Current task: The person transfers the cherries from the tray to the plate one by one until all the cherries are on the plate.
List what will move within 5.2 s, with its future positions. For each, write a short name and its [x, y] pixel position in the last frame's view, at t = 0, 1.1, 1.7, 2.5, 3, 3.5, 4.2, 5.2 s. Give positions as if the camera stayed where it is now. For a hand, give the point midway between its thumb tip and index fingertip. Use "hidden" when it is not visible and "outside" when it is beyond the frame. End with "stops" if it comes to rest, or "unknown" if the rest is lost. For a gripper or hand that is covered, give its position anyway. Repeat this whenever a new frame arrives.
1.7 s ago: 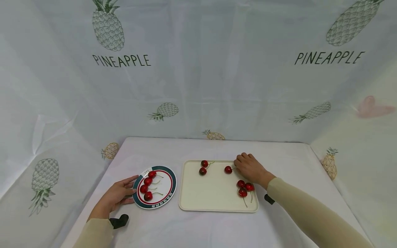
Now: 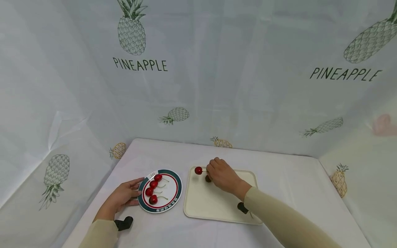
red cherry: [198, 170] [161, 200] stops
right hand: [210, 175] [170, 197] [170, 198] [168, 196] [193, 192] [231, 190] [267, 207] [252, 207]

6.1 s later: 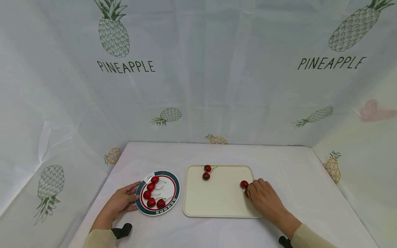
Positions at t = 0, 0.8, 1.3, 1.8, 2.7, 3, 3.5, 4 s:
red cherry: [244, 185] [211, 178] [180, 183] [161, 190] [158, 190] stops
right hand: [254, 194] [221, 182] [188, 185] [168, 191] [166, 195] [165, 195] [171, 191] [193, 185]

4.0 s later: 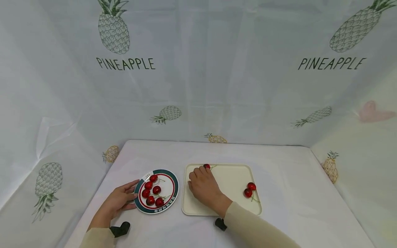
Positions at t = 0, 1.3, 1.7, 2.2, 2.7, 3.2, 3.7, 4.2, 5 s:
red cherry: [251, 187] [251, 187] [251, 187] [251, 187] [246, 183] [243, 173] [226, 169] [201, 171] [159, 179]
right hand: [192, 183] [264, 199] [263, 206] [259, 204] [260, 198] [257, 186] [240, 180] [213, 178] [171, 186]

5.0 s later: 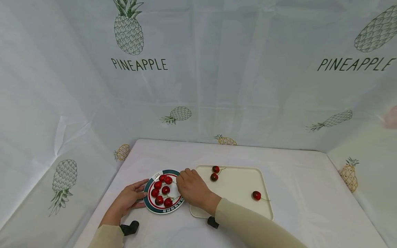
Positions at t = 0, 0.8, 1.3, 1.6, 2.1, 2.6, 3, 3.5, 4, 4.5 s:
right hand: [180, 187] [178, 187] [177, 188] [177, 187] [179, 187] [190, 187] [212, 190] [247, 195] [270, 204] [272, 206]

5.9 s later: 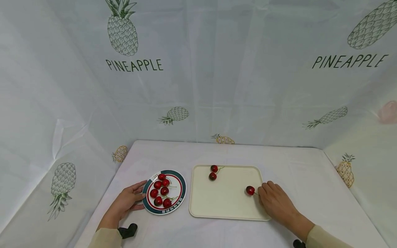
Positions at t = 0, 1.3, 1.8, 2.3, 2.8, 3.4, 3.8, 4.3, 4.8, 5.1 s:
red cherry: [250, 190] [217, 180] [197, 177] [180, 174] [173, 173] [170, 175] stops
right hand: [265, 198] [230, 185] [210, 180] [191, 178] [180, 178] [178, 179] [177, 180] [177, 180] [180, 178] [188, 175]

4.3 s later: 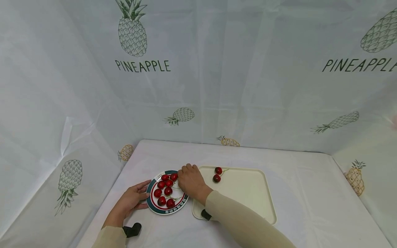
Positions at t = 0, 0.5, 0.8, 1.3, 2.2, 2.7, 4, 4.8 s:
red cherry: [216, 178] [216, 178] [216, 178] [216, 178] [216, 178] [216, 178] [210, 176] [200, 179]
right hand: [181, 180] [184, 179] [192, 176] [213, 172] [230, 173] [228, 173] [224, 179] [214, 178]

